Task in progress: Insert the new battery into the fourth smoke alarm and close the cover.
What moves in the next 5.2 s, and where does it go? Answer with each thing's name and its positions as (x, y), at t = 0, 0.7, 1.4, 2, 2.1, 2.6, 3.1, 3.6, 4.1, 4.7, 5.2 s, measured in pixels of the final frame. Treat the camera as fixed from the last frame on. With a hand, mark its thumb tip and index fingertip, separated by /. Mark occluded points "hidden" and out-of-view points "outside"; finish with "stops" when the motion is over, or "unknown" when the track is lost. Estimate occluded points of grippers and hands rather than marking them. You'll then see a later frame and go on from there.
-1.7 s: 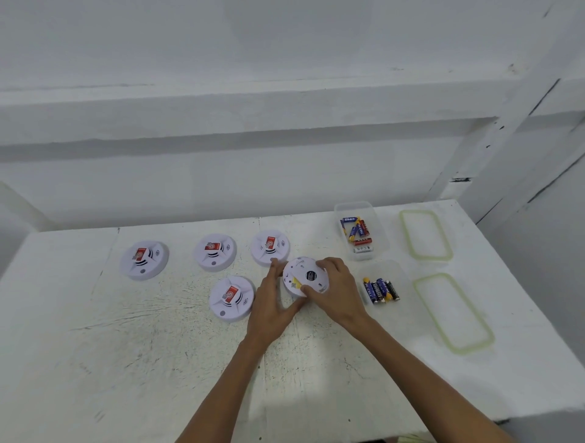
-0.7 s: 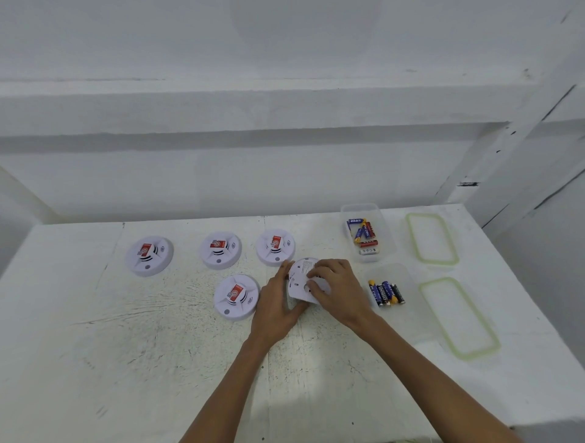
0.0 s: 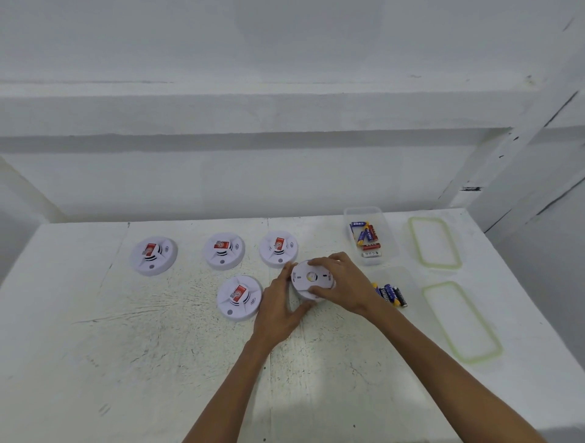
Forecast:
left hand: (316, 300)/(291, 263) (315, 300)/(291, 263) (317, 300)/(290, 263) (326, 301)/(298, 262) (326, 302)/(297, 263) (323, 302)/(295, 262) (315, 283)/(288, 260) (298, 278)/(298, 288) (296, 274)/(298, 281) (303, 280)/(295, 276) (310, 289)/(298, 271)
right hand: (311, 290)/(312, 262) (313, 287)/(319, 265) (311, 289)/(318, 265) (311, 291)/(320, 269) (311, 290)/(321, 267) (309, 290)/(325, 264) (329, 289)/(326, 269) (330, 278)/(325, 274) (327, 273)/(321, 279) (312, 275)/(321, 261) (325, 271)/(323, 262)

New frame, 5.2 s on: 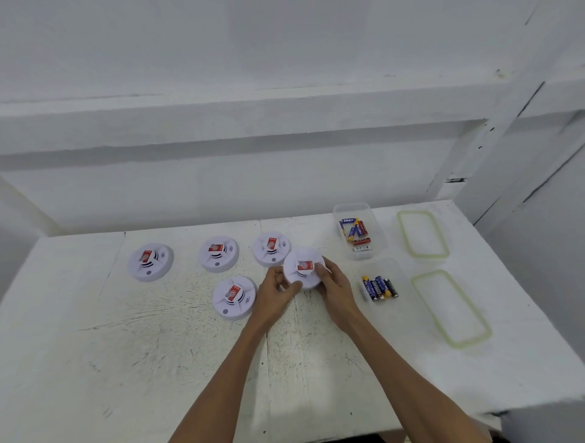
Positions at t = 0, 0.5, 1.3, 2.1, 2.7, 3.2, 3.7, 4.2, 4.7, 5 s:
left hand: (302, 284)/(291, 268) (304, 289)/(292, 257) (299, 289)/(289, 260) (300, 287)/(290, 257) (301, 288)/(290, 257) (300, 289)/(288, 258) (300, 288)/(288, 260) (284, 276)/(285, 260) stops

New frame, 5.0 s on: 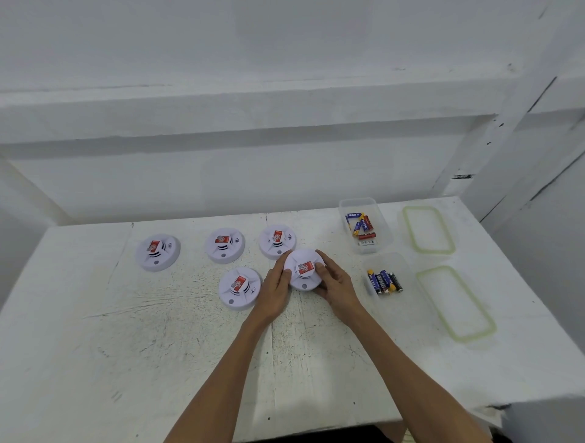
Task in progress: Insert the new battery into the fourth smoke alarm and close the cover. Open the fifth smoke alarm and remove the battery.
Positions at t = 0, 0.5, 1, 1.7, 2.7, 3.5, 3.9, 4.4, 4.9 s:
white round smoke alarm: (304, 269) (305, 269) (305, 269) (305, 269) (199, 266) (166, 289) (172, 287) stops
white round smoke alarm: (239, 288) (239, 288) (239, 288) (239, 288) (239, 288) (239, 288) (239, 288) (243, 286) (276, 271)
left hand: (289, 267)/(290, 252) (289, 267)/(290, 252) (288, 269)/(290, 253) (289, 268)/(290, 253) (181, 268)/(181, 261) (162, 298)/(157, 288) (195, 284)/(185, 266) (246, 307)/(235, 273) (279, 296)/(263, 252)
right hand: (318, 265)/(314, 253) (318, 265)/(315, 253) (318, 265)/(316, 253) (318, 266)/(315, 253) (214, 255)/(220, 250) (188, 285)/(192, 271) (211, 273)/(207, 261) (241, 304)/(253, 275) (283, 273)/(284, 265)

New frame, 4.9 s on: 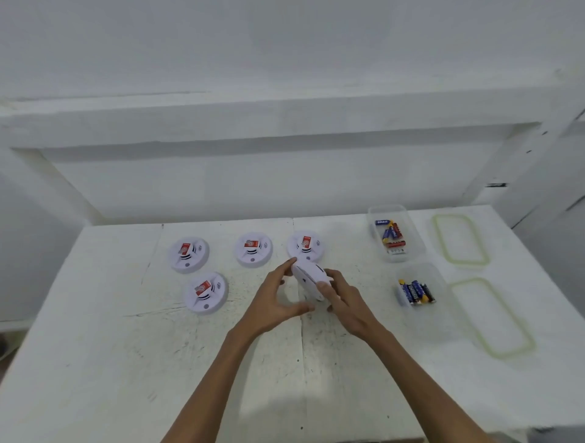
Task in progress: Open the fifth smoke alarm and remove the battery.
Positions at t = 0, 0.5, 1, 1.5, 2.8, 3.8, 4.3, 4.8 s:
white round smoke alarm: (311, 279) (334, 283) (341, 299) (339, 299) (339, 294) stops
white smoke alarm back cover: (306, 283) (342, 281) (350, 292) (348, 292) (372, 281) (383, 285) stops
black AA battery: hidden hidden hidden hidden (338, 281) (346, 282) (363, 277) (382, 272)
black AA battery: hidden hidden hidden hidden (339, 287) (341, 285) (346, 285) (351, 285)
left hand: (315, 304)/(297, 259) (350, 305)/(333, 270) (352, 319)/(334, 280) (356, 311)/(327, 275) (354, 318)/(326, 274) (346, 310)/(323, 268) (348, 309)/(323, 271) (353, 308)/(334, 272)
right hand: (320, 281)/(318, 273) (358, 279)/(345, 285) (337, 304)/(351, 284) (334, 306)/(350, 283) (372, 301)/(370, 289) (342, 295)/(353, 284) (339, 273)/(343, 272) (343, 277)/(348, 274)

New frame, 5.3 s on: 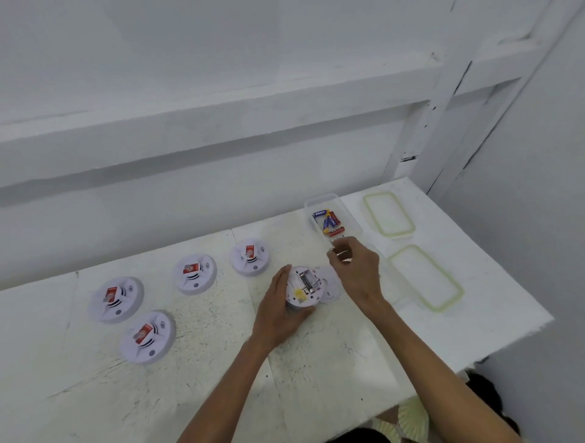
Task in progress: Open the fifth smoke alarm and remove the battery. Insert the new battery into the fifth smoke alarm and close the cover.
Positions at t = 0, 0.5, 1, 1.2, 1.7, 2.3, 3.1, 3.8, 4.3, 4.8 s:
black AA battery: (343, 255) (360, 269) hidden hidden hidden hidden hidden hidden hidden hidden
black AA battery: (306, 282) (309, 282) (309, 283) (307, 282) (306, 283) hidden hidden hidden (311, 282) (348, 269)
right hand: (332, 253)/(334, 246) (354, 266)/(356, 262) (339, 265)/(335, 260) (319, 285)/(316, 282) (313, 288)/(310, 275) (311, 293)/(308, 279) (313, 295)/(314, 279) (308, 302)/(302, 283) (311, 294)/(310, 288) (347, 276)/(341, 265)

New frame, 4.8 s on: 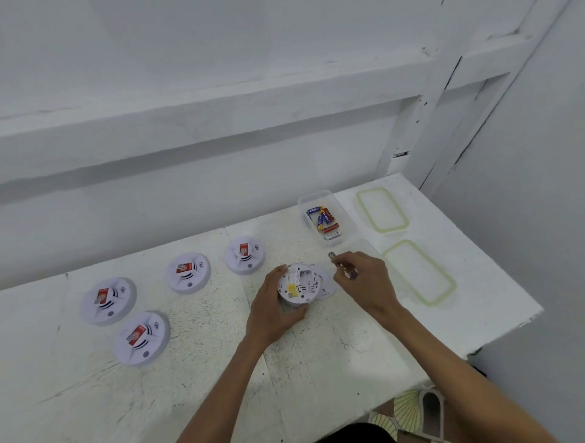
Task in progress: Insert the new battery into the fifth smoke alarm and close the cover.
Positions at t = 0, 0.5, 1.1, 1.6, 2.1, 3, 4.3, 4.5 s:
black AA battery: (342, 265) (358, 271) hidden hidden hidden hidden hidden hidden
blue and yellow AA battery: hidden hidden hidden hidden (321, 213) (301, 268) (304, 272) (304, 272)
right hand: (341, 272)/(335, 262) (353, 274)/(349, 272) (327, 230)/(323, 211) (322, 231)/(315, 217) (320, 218)/(319, 222) (298, 263)/(299, 262) (324, 219)/(322, 200) (317, 222)/(315, 200)

